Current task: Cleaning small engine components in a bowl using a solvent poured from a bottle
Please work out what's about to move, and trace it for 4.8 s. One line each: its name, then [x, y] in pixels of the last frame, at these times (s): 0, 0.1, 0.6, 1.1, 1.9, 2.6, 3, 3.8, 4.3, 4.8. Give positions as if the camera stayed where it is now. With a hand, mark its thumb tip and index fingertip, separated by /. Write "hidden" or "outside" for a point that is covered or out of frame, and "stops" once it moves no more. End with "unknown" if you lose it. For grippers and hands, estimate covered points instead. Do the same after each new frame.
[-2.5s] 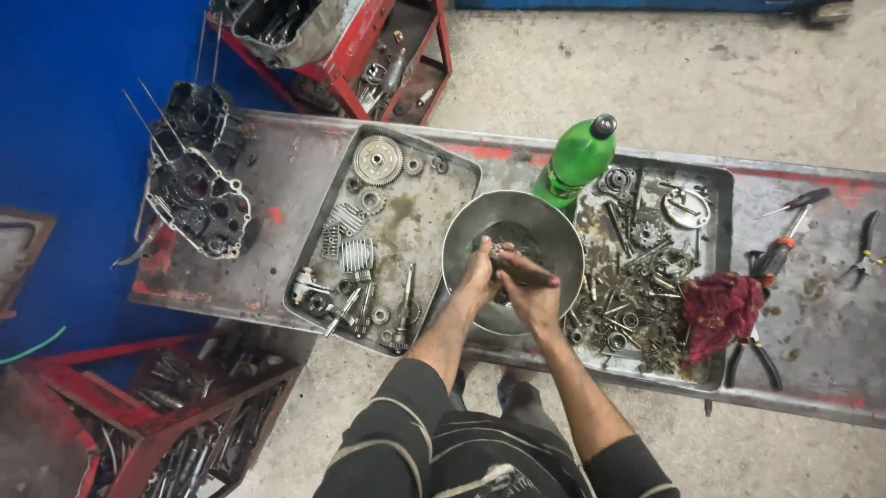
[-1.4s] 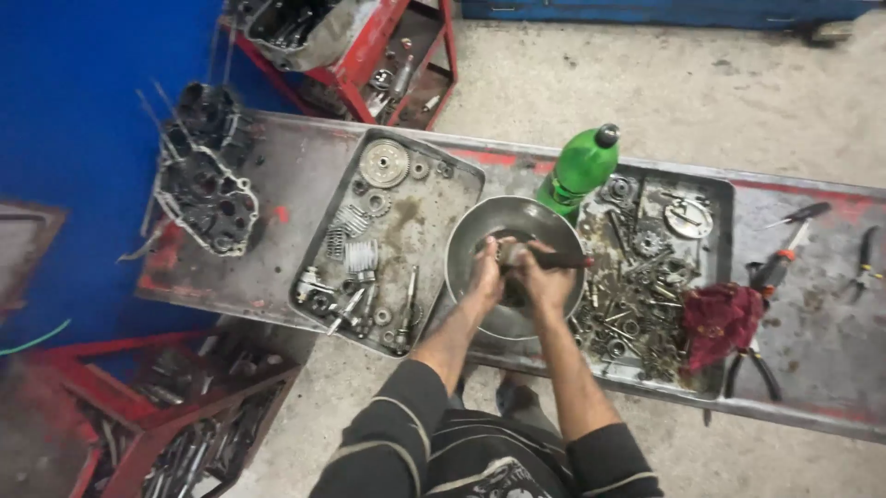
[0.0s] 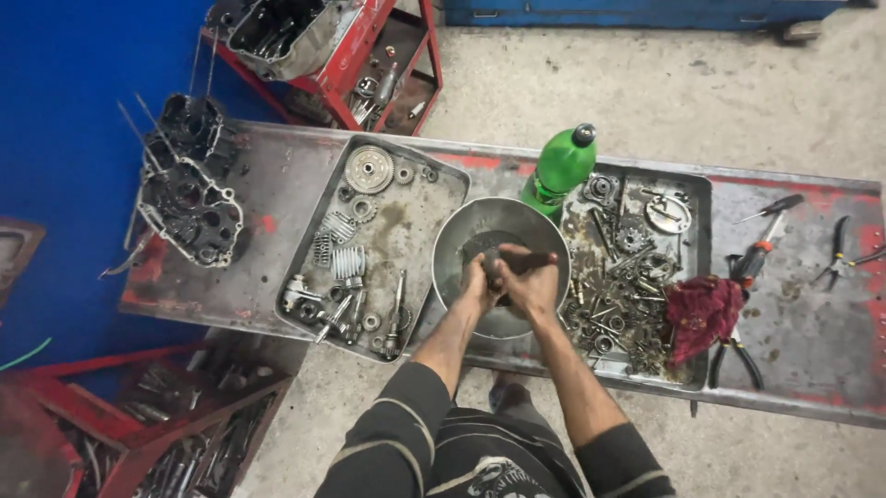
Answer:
red-handled cleaning brush: [523, 261] [525, 266] [539, 260] [524, 255] [531, 276] [507, 281] [532, 265] [516, 279] [534, 267] [514, 273]
small irregular metal engine part: [489, 267] [489, 267] [483, 261] [487, 256] [488, 268] [474, 258] [470, 266] [485, 265] stops
left hand: [487, 251]/[495, 263] [487, 243]/[498, 258] [469, 243]/[477, 254] [478, 239]/[490, 241] [469, 244]/[486, 248] [466, 244]/[488, 248] [459, 242]/[477, 252] [481, 262]/[492, 263] [478, 244]/[485, 251] [483, 249]/[491, 258]
right hand: [496, 265]/[500, 250] [495, 263]/[501, 258] [519, 260]/[523, 244] [498, 257]/[505, 242] [538, 282]/[528, 261] [474, 280]/[484, 267] [511, 266]/[518, 251] [487, 292]/[493, 277] [529, 278]/[525, 264] [496, 280]/[499, 264]

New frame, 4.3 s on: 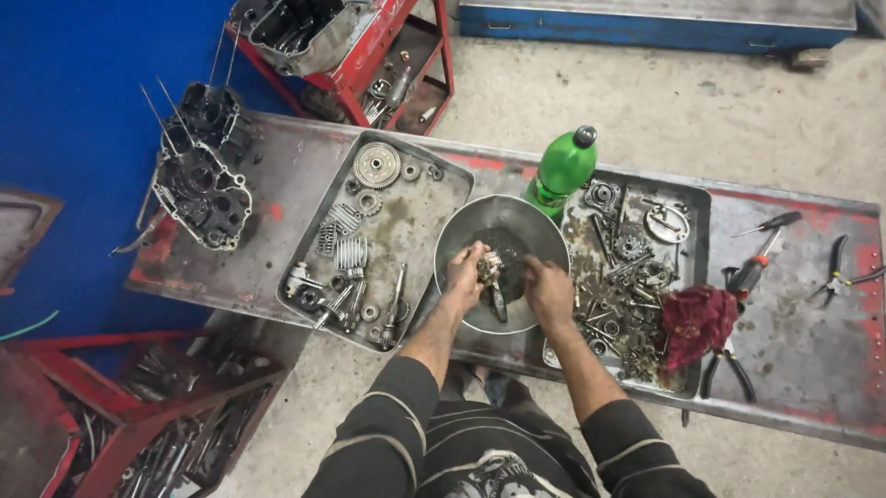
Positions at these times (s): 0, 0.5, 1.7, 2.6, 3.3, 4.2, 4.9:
green plastic soda bottle: [563, 170] [563, 170] [563, 170] [563, 170] [563, 170] [563, 170] [599, 128]
red-handled cleaning brush: [534, 268] [515, 272] [516, 263] [521, 271] [519, 272] [543, 267] [543, 267]
left hand: [480, 242]/[487, 249] [485, 248]/[492, 258] [484, 245]/[500, 255] [485, 243]/[487, 243] [488, 243]/[490, 242] [494, 272]/[490, 268] [506, 264]/[505, 259]
right hand: [527, 275]/[525, 262] [495, 274]/[499, 259] [493, 266]/[497, 257] [489, 271]/[494, 251] [500, 277]/[495, 260] [528, 214]/[521, 202] [558, 185]/[600, 130]

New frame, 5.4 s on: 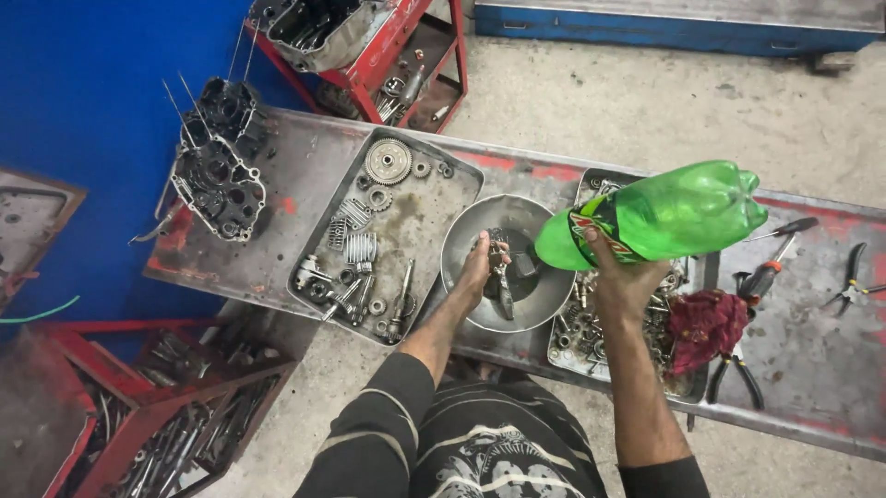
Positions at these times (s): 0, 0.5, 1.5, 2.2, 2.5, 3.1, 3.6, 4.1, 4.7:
green plastic soda bottle: [647, 219] [651, 202] [679, 218] [674, 223] [672, 223] [617, 181] [552, 178] [577, 171] [567, 172]
small irregular metal engine part: [497, 255] [499, 252] [500, 262] [500, 261] [498, 261] [497, 229] [505, 215] [534, 184] [496, 272]
left hand: [482, 232]/[510, 247] [485, 226]/[515, 247] [501, 247]/[513, 248] [499, 247]/[513, 248] [498, 245]/[512, 248] [511, 234]/[504, 213] [517, 230]/[515, 197] [547, 208]/[550, 160] [497, 282]/[504, 258]
right hand: [583, 234]/[633, 209] [592, 229]/[633, 205] [604, 235]/[665, 214] [597, 246]/[652, 222] [599, 249]/[651, 225] [626, 167]/[615, 179] [577, 174]/[548, 178] [610, 185]/[555, 188] [498, 275]/[503, 265]

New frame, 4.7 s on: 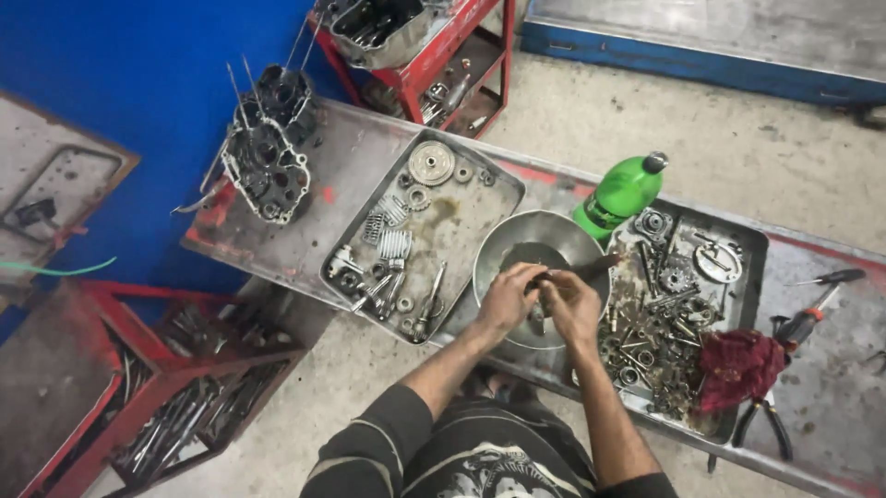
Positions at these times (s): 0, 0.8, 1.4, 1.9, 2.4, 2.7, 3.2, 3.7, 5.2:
red-handled cleaning brush: [590, 268] [590, 268] [590, 268] [590, 268] [590, 268] [590, 268] [577, 267] [568, 270] [570, 283]
small irregular metal engine part: [537, 282] [485, 203] [501, 195] stops
small ring-shaped metal gear: hidden hidden hidden [642, 371] [647, 373] [657, 359] [533, 273] [522, 269] [531, 257]
left hand: [539, 292]/[550, 268] [497, 206]/[484, 202] [560, 225]/[567, 220] [630, 375]/[641, 362] [628, 383]/[638, 370] [654, 363]/[656, 348] [536, 275]/[537, 282] [537, 265]/[533, 258] [533, 246]/[528, 243]
right hand: [542, 285]/[547, 275] [512, 231]/[518, 226] [559, 259]/[562, 252] [656, 374]/[660, 368] [651, 373]/[652, 370] [680, 356]/[678, 351] [612, 250]/[620, 246] [545, 265]/[554, 248] [545, 268]/[555, 257]

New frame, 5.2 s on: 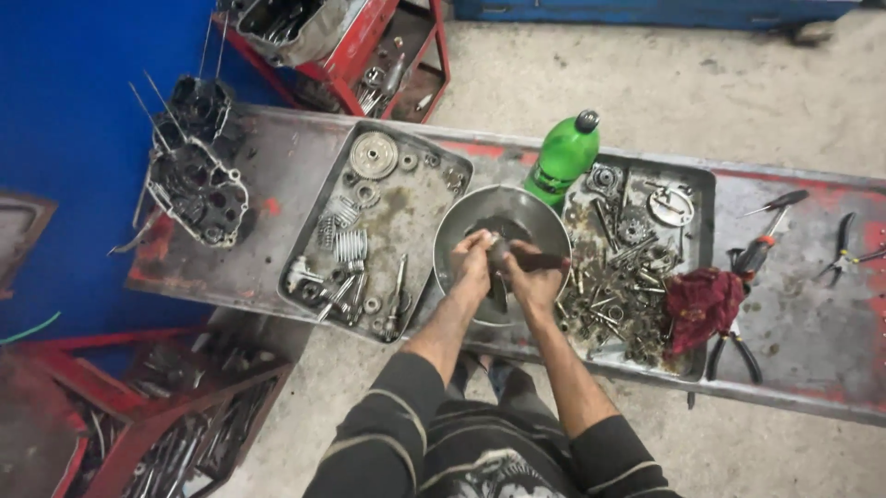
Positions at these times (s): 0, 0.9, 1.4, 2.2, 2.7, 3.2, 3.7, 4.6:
red-handled cleaning brush: [533, 260] [534, 250] [517, 262] [521, 251] [524, 251] [517, 260] [546, 249] [506, 218]
left hand: [491, 229]/[486, 226] [487, 260]/[490, 238] [492, 240]/[494, 238] [485, 230]/[491, 226] [491, 232]/[496, 225] [494, 237]/[497, 233] [495, 251]/[495, 244] [505, 261]/[507, 250]
right hand: [502, 253]/[511, 240] [505, 254]/[514, 238] [494, 272]/[494, 253] [496, 250]/[505, 245] [497, 246]/[510, 252] [505, 273]/[494, 259] [527, 252]/[540, 252] [545, 242]/[545, 241]

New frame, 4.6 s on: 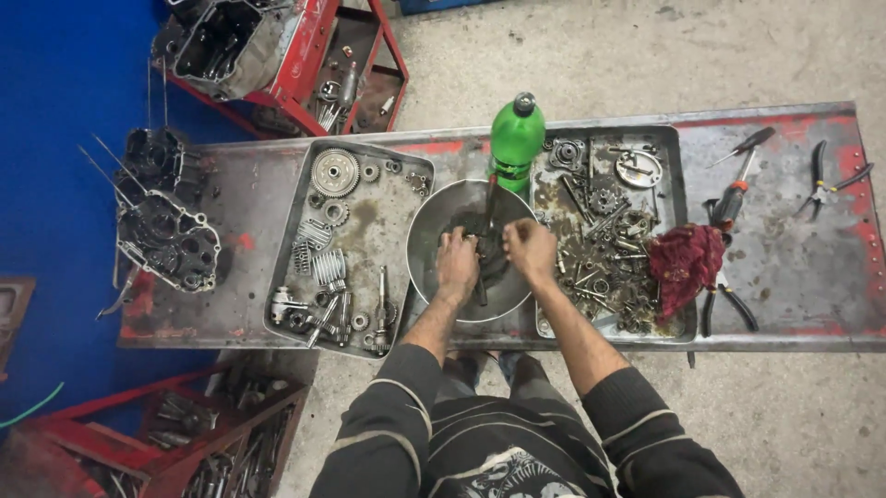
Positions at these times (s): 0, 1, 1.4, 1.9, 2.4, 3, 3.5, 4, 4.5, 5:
green plastic soda bottle: [515, 142] [526, 158] [546, 185] [569, 181] [595, 179] [607, 179] [615, 182] [621, 180] [530, 165] [506, 141]
small ring-shaped metal gear: [468, 242] [454, 253] [456, 254] [460, 251] [464, 256] [469, 254] [467, 253] [460, 252] [450, 212] [443, 211]
left hand: [475, 255]/[476, 243] [463, 255]/[455, 241] [468, 261]/[458, 240] [474, 264]/[457, 244] [477, 268]/[465, 245] [470, 259]/[461, 236] [467, 259]/[459, 237] [478, 258]/[472, 228] [461, 228]/[451, 194] [457, 226]/[447, 193]
right hand: [507, 230]/[509, 229] [493, 180]/[518, 164] [497, 214]/[528, 180] [522, 213]/[558, 178] [539, 210]/[589, 177] [554, 214]/[609, 184] [553, 214]/[612, 183] [580, 183]/[622, 174] [548, 142]/[525, 150] [513, 136]/[485, 143]

